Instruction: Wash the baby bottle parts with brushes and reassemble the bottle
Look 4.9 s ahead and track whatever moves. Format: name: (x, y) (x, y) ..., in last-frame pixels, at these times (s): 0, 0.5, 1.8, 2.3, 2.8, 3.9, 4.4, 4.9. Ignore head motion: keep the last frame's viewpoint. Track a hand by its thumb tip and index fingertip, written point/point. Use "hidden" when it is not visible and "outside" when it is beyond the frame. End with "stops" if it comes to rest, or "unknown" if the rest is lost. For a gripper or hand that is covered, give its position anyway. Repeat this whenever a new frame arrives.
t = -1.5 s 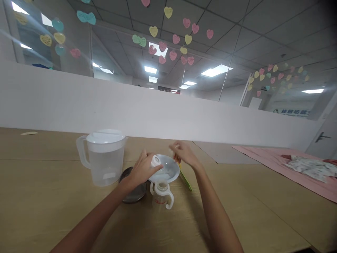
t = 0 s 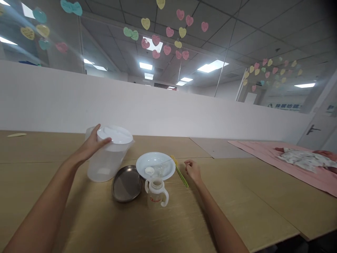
clear plastic pitcher with white lid: (109, 155) (122, 150) (122, 150) (122, 148) (132, 162) (108, 152) (101, 156) (98, 159)
left hand: (111, 135)/(100, 125) (138, 163)/(137, 133) (137, 165)/(139, 134) (138, 164)/(136, 131) (144, 182)/(155, 145) (114, 138)/(94, 124) (106, 140)/(90, 131) (105, 147)/(72, 133)
right hand: (188, 163)/(184, 163) (188, 167)/(186, 167) (186, 171)/(185, 172) stops

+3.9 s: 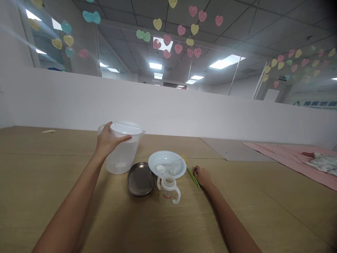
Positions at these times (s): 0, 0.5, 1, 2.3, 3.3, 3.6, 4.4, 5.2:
clear plastic pitcher with white lid: (123, 148) (118, 152) (115, 154) stops
yellow sponge brush with green handle: (190, 172) (190, 172) (190, 172) (190, 172) (190, 172) (190, 163) (177, 155) (176, 161)
clear bottle straw with disc and white tip: hidden hidden hidden hidden (164, 156) (161, 155) (162, 144) (162, 143)
left hand: (130, 135)/(112, 122) (123, 137)/(108, 129) (122, 143)/(94, 130) (171, 166)/(169, 162) (166, 155)/(163, 157) (165, 153)/(165, 156) (163, 141)/(167, 140) (163, 139)/(166, 138)
right hand: (196, 171)/(195, 172) (197, 172)/(195, 172) (196, 171)/(195, 171) (190, 167)/(191, 173) (188, 171)/(188, 172) (196, 170)/(194, 171) (184, 164)/(180, 160) (183, 167)/(180, 163)

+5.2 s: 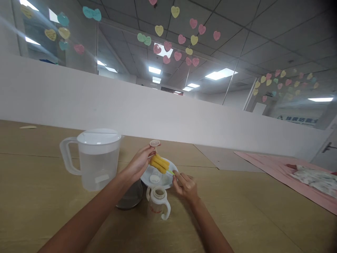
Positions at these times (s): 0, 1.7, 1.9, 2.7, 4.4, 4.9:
yellow sponge brush with green handle: (168, 170) (177, 165) (176, 165) (176, 174) (175, 165) (175, 166)
white bottle collar ring: (155, 179) hidden hidden hidden (157, 176) (156, 159)
clear bottle straw with disc and white tip: (155, 150) (117, 191) stops
clear bottle cap: hidden hidden (156, 173) (163, 169) (128, 182) (128, 182)
right hand: (175, 177)/(172, 172) (187, 175)/(182, 172) (186, 175)/(182, 171) (183, 179)/(177, 173) (183, 175)/(180, 173) (182, 175)/(179, 175)

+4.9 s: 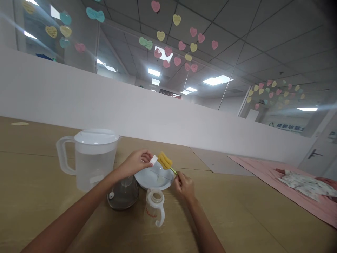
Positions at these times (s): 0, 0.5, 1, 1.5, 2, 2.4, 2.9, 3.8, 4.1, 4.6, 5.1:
yellow sponge brush with green handle: (171, 168) (171, 169) (169, 172) (164, 177) (164, 177) (171, 170) (167, 172) (170, 168) (172, 166) stops
white bottle collar ring: (153, 160) (149, 156) (150, 153) (151, 159) (152, 160) (150, 164) (125, 183) (123, 198) stops
left hand: (153, 164)/(152, 160) (150, 160)/(152, 152) (151, 160)/(151, 151) (149, 161)/(146, 158) (149, 164)/(144, 164) (145, 165)/(143, 168) (123, 176)/(130, 176) (123, 186)/(132, 187) (125, 190)/(134, 190) (151, 174)/(154, 176) unknown
right hand: (178, 177)/(175, 177) (176, 180)/(173, 176) (176, 179)/(173, 179) (172, 182)/(169, 182) (173, 183)/(170, 182) (178, 179)/(174, 178) (176, 180)/(174, 181) (177, 177)/(175, 179) (179, 176)/(178, 179) stops

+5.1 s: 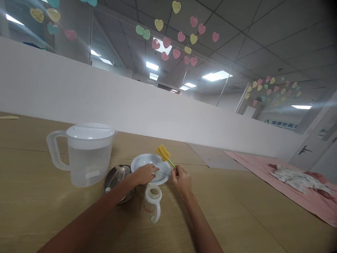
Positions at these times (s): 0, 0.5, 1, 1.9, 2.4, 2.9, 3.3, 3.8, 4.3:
clear silicone nipple: (156, 174) (156, 175) (153, 167) (148, 158) (148, 156) (150, 153) (150, 151) (151, 154) (146, 157)
right hand: (176, 170)/(174, 173) (174, 170)/(173, 174) (166, 173)/(170, 177) (172, 168)/(172, 175) (173, 167)/(173, 170) (173, 168)/(173, 169) (171, 168)/(172, 171) (171, 170)/(172, 171) (173, 171)/(173, 171)

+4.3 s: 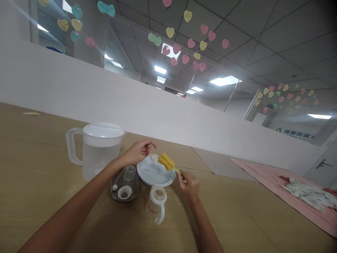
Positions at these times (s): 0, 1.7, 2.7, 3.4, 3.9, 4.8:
yellow sponge brush with green handle: (174, 168) (174, 168) (174, 168) (174, 168) (176, 164) (175, 130)
baby bottle with white handles: (157, 202) (157, 202) (157, 202) (157, 202) (159, 199) (152, 157)
white bottle collar ring: (125, 193) (126, 185) (127, 181) (129, 184) stops
clear silicone nipple: (153, 158) (125, 183) hidden hidden hidden (129, 181)
left hand: (149, 156)/(156, 150) (125, 182)/(124, 180) (134, 184)/(134, 177) (127, 180)/(132, 179) (160, 215)/(163, 198) (157, 160)/(156, 150)
right hand: (178, 174)/(178, 174) (178, 174)/(180, 175) (178, 174)/(179, 175) (179, 173)/(179, 175) (184, 174)/(181, 171) (185, 140)/(184, 139)

